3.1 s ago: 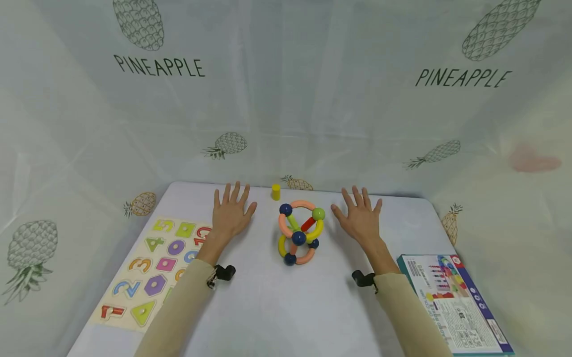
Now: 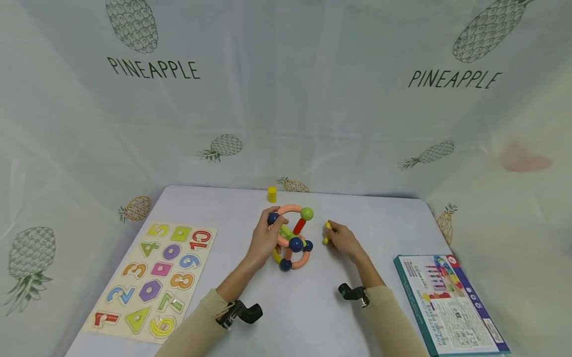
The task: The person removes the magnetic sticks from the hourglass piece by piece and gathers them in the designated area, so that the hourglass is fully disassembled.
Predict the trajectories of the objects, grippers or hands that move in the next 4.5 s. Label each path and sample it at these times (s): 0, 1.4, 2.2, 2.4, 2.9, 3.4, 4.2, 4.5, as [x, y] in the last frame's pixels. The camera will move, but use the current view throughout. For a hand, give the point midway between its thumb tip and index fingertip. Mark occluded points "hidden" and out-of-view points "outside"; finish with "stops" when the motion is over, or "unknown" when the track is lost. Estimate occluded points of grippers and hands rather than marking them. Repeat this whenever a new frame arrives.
right hand: [330, 227] [329, 225] [302, 217] [303, 217] stops

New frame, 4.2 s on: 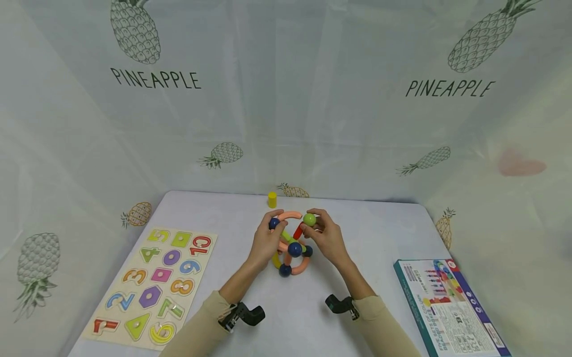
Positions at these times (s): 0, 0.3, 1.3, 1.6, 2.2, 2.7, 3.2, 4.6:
green magnetic ball: [309, 219] [311, 218] [321, 217] stops
right hand: [305, 221] [307, 220] [323, 218] [321, 222] [323, 219] [324, 220] [324, 213] [296, 236]

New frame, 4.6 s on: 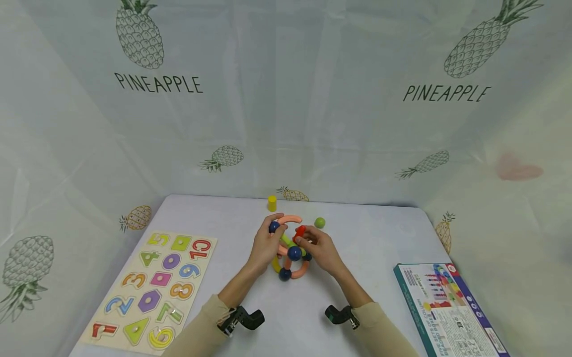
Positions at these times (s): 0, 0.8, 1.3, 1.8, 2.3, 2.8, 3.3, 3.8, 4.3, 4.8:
red straight magnetic stick: [300, 232] [310, 235] [326, 267] [327, 284] stops
right hand: [297, 239] [309, 238] [327, 267] [329, 281] [329, 281] [330, 274] [315, 238] [298, 220] [293, 220] [294, 223]

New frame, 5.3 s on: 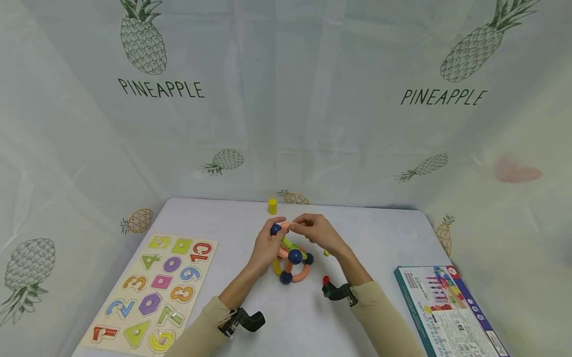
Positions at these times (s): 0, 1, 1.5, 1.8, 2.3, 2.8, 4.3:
pink curved magnetic stick: [289, 226] [305, 215] [332, 221] [339, 230] [335, 243] [333, 244] [332, 251]
right hand: [292, 230] [309, 218] [334, 223] [342, 232] [339, 243] [337, 245] [319, 230]

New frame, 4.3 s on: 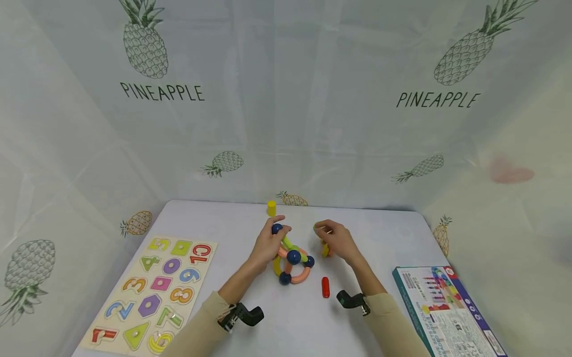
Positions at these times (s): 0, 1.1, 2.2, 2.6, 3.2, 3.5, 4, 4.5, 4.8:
dark blue magnetic ball: [276, 229] [286, 223] [293, 221] [293, 221] [295, 220] [298, 217] [326, 213] [335, 225] [333, 226]
right hand: [318, 231] [286, 226] [290, 225] [291, 224] [294, 223] [300, 219] [329, 215] [338, 227] [336, 228]

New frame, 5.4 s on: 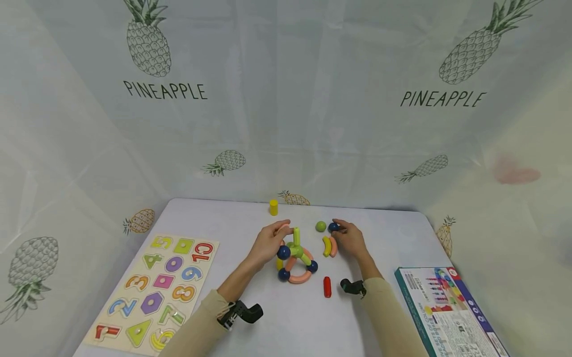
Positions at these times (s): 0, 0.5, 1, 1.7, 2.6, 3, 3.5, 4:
dark blue magnetic ball: [333, 227] [332, 227] [318, 234] stops
right hand: [336, 229] [336, 228] [336, 228] [335, 229] [329, 230] [326, 238] stops

